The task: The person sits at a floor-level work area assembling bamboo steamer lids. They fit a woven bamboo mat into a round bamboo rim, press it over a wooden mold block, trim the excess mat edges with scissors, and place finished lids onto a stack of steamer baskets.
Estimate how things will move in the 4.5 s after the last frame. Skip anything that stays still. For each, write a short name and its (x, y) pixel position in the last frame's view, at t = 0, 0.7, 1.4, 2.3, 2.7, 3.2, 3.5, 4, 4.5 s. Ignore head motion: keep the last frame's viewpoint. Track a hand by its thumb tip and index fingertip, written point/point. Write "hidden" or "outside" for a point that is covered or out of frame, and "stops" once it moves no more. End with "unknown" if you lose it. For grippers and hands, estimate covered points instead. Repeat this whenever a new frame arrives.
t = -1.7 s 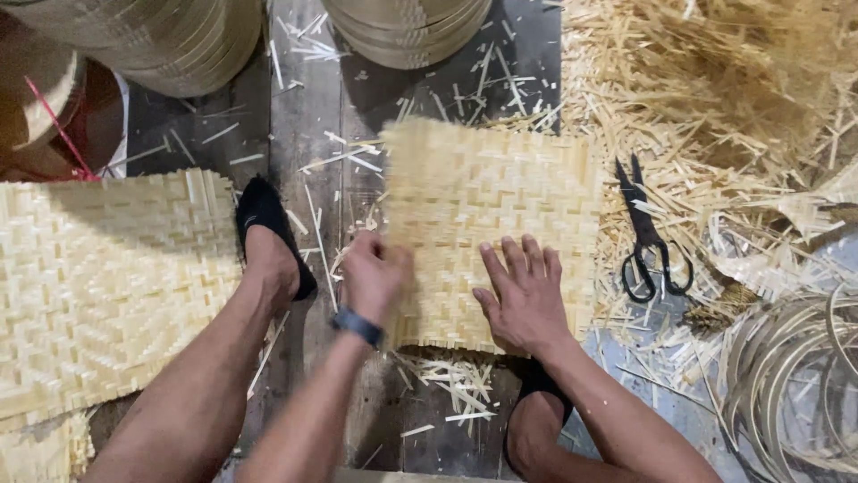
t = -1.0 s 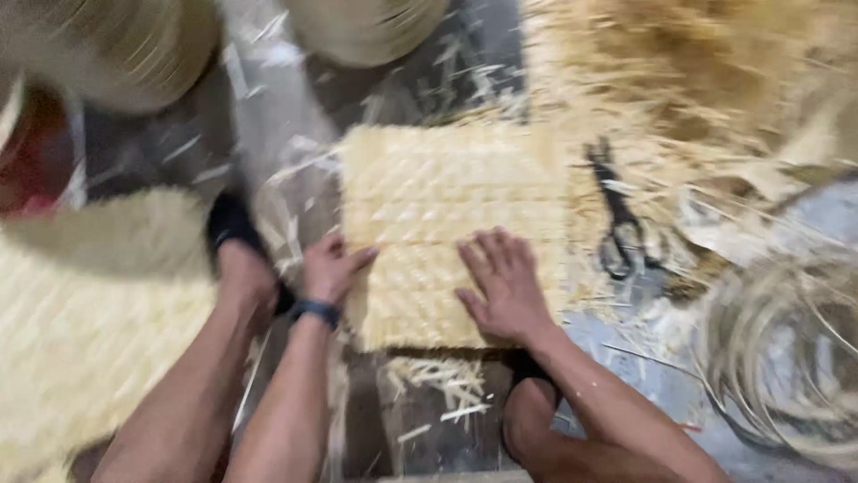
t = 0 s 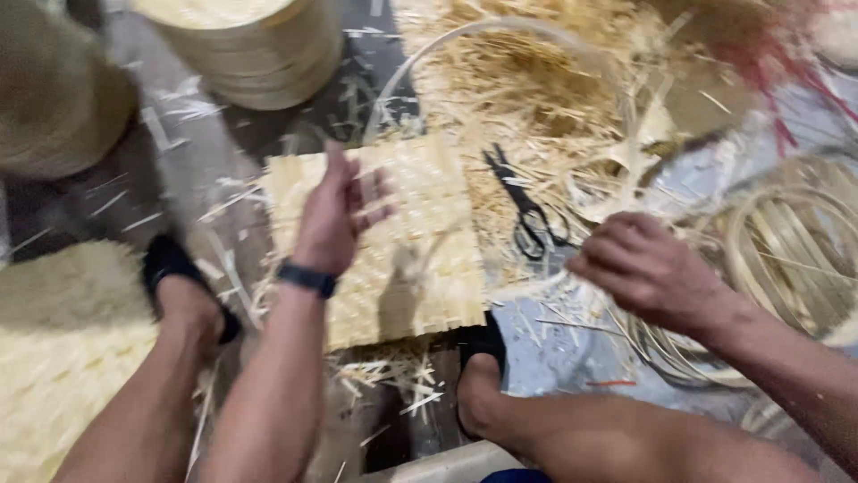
woven bamboo mat: (378, 244) (378, 244) (378, 244) (378, 244) (381, 219) (397, 224) (375, 252) (390, 240) (378, 244)
round bamboo rim: (499, 158) (350, 212) (364, 245) (377, 240) (386, 234) (395, 230) (376, 248) (391, 238) (378, 242)
left hand: (332, 150)/(367, 165) (221, 235)/(242, 239) (287, 266)/(276, 264) (298, 258)/(293, 255) (359, 169)/(352, 145) (371, 155)/(375, 152) (358, 153)/(352, 181) (345, 152)/(339, 161) (286, 198)/(290, 210)
right hand: (598, 269)/(571, 261) (457, 186)/(448, 165) (434, 219)/(439, 209) (458, 213)/(460, 207) (364, 316)/(364, 267) (380, 188)/(384, 171) (382, 158)/(377, 165) (429, 168)/(429, 183) (435, 165)/(437, 170)

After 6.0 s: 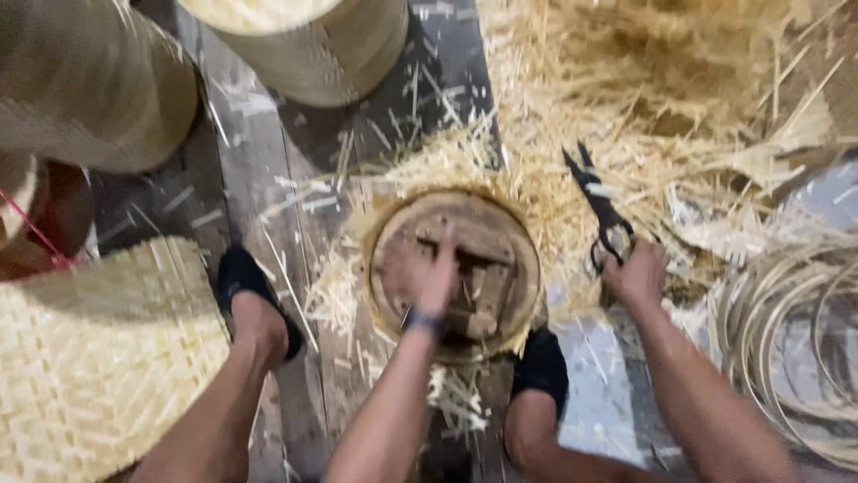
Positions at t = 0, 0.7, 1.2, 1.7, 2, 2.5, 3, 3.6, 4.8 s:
woven bamboo mat: (453, 272) (444, 273) (454, 286) (455, 285) (440, 285) (444, 287) (445, 297) (442, 288) (433, 291)
round bamboo rim: (453, 272) (445, 273) (455, 286) (456, 285) (441, 284) (445, 286) (446, 296) (444, 287) (435, 291)
round wooden mold block: (456, 272) (445, 274) (455, 286) (456, 285) (441, 284) (445, 286) (446, 296) (444, 287) (435, 291)
black scissors: (602, 209) (559, 255) (522, 237) (524, 221) (568, 239) (546, 239) (551, 243) (531, 231) (539, 234)
left hand: (449, 224)/(381, 229) (497, 277)/(464, 229) (501, 307)/(484, 249) (486, 332)/(497, 272) (509, 293)/(445, 262) (488, 330)/(462, 273) (476, 353)/(470, 285) (506, 283)/(434, 248) (463, 340)/(461, 265)
right hand: (602, 250)/(630, 239) (553, 282)/(587, 274) (552, 262)/(581, 253) (549, 248)/(575, 235) (598, 267)/(622, 248) (580, 249)/(598, 244) (576, 251)/(590, 242) (553, 258)/(590, 240) (563, 244)/(585, 241)

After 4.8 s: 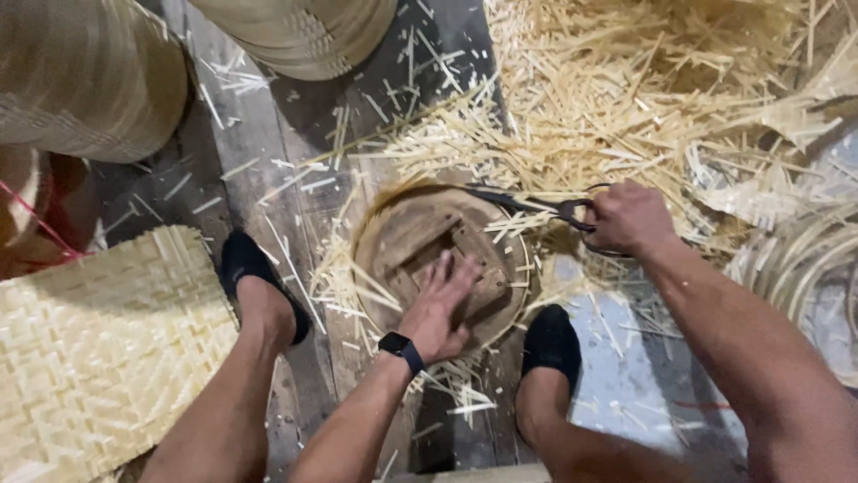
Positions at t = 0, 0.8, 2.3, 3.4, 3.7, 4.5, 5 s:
woven bamboo mat: (441, 271) (452, 263) (462, 277) (455, 274) (458, 282) (465, 250) (449, 249)
round bamboo rim: (441, 271) (452, 263) (462, 277) (455, 274) (458, 282) (465, 250) (449, 249)
round wooden mold block: (441, 271) (452, 264) (461, 279) (456, 277) (456, 284) (466, 251) (449, 250)
black scissors: (552, 208) (512, 197) (518, 200) (626, 201) stops
left hand: (471, 321)/(467, 244) (515, 309)/(470, 249) (450, 324)/(480, 307) (501, 201)/(486, 194) (388, 240)/(386, 243) (397, 303)/(399, 307) (380, 286)/(378, 288)
right hand: (579, 218)/(604, 215) (543, 220)/(575, 194) (547, 220)/(581, 200) (536, 265)/(544, 269) (539, 295)/(544, 293) (548, 270)/(553, 260) (528, 275)/(543, 265)

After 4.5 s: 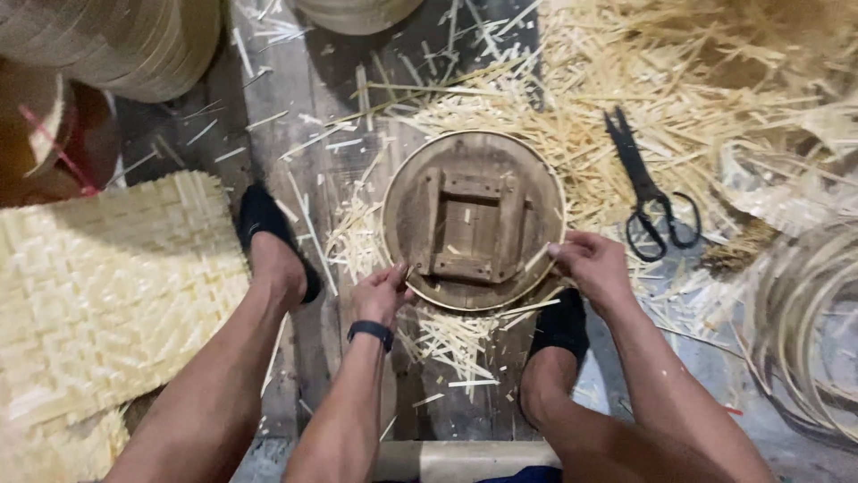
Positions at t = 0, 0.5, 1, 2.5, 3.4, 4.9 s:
woven bamboo mat: (473, 221) (458, 218) (473, 182) outside outside hidden
round bamboo rim: (473, 221) (458, 218) (479, 187) outside outside hidden
round wooden mold block: (473, 223) (458, 220) (517, 223) (447, 214) stops
left hand: (399, 269)/(401, 273) (385, 250)/(383, 252) (436, 251)/(417, 204) (393, 51)/(415, 57) outside (198, 273)/(194, 285)
right hand: (556, 247)/(561, 239) (536, 251)/(552, 243) (611, 196)/(539, 187) (562, 282)/(533, 288) (561, 285)/(534, 292) (554, 266)/(535, 273)

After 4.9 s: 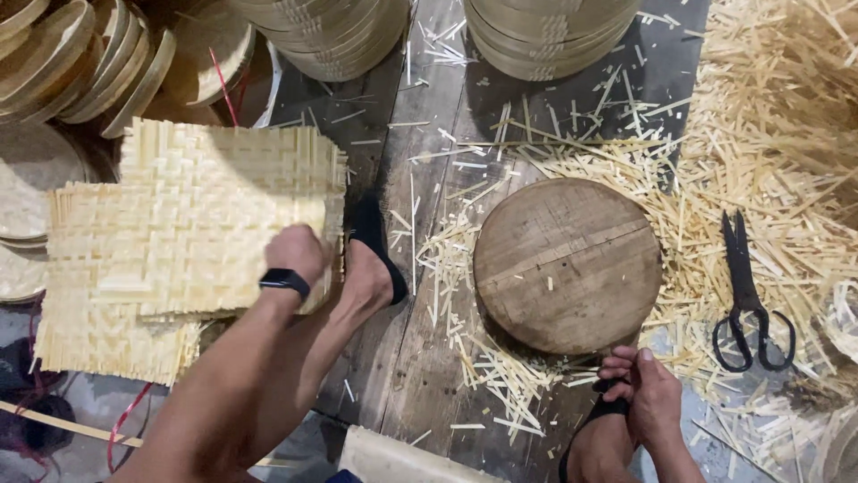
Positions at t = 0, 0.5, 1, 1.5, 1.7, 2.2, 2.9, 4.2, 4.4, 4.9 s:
woven bamboo mat: (225, 215) (211, 180) (561, 280) (579, 280) (584, 270) (580, 268) (541, 264) (568, 262) stops
round bamboo rim: hidden hidden hidden hidden hidden hidden outside (785, 279) (660, 246) (616, 293)
left hand: (316, 240)/(306, 249) (263, 175)/(261, 183) (631, 375)/(620, 366) (491, 260)/(477, 254) (497, 256)/(484, 249) (498, 256)/(483, 253) (476, 249)/(443, 219) (571, 151)/(612, 192) (511, 190)/(535, 204) (486, 231)/(495, 257)
right hand: (645, 352)/(617, 353) (648, 350)/(618, 348) (650, 322)/(645, 324) (605, 322)/(634, 289) (578, 318)/(593, 278) (569, 317)/(584, 279) outside outside outside (821, 252)/(806, 298)

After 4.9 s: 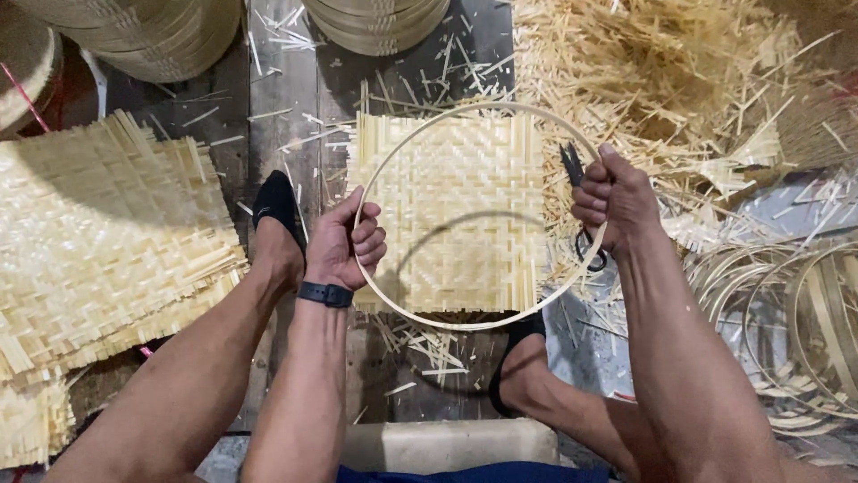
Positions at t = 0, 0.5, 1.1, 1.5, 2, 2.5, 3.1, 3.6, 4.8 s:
round bamboo rim: (480, 215) (470, 243) (443, 211) (440, 215) (446, 219) (449, 218) (457, 208) (455, 214) (433, 215)
left hand: (354, 189)/(369, 212) (354, 197)/(371, 218) (359, 213)/(352, 195) (357, 209)/(356, 193) (365, 216)/(358, 207) (396, 161)/(387, 142) (459, 126)/(456, 127) (450, 136)/(441, 145) (341, 180)/(342, 195)
right hand: (607, 140)/(607, 178) (553, 150)/(562, 178) (524, 206)/(529, 193) (520, 208)/(528, 204) (524, 215)/(532, 210) (477, 238)/(508, 191) (475, 138)/(480, 102) (511, 138)/(514, 149) (532, 197)/(523, 222)

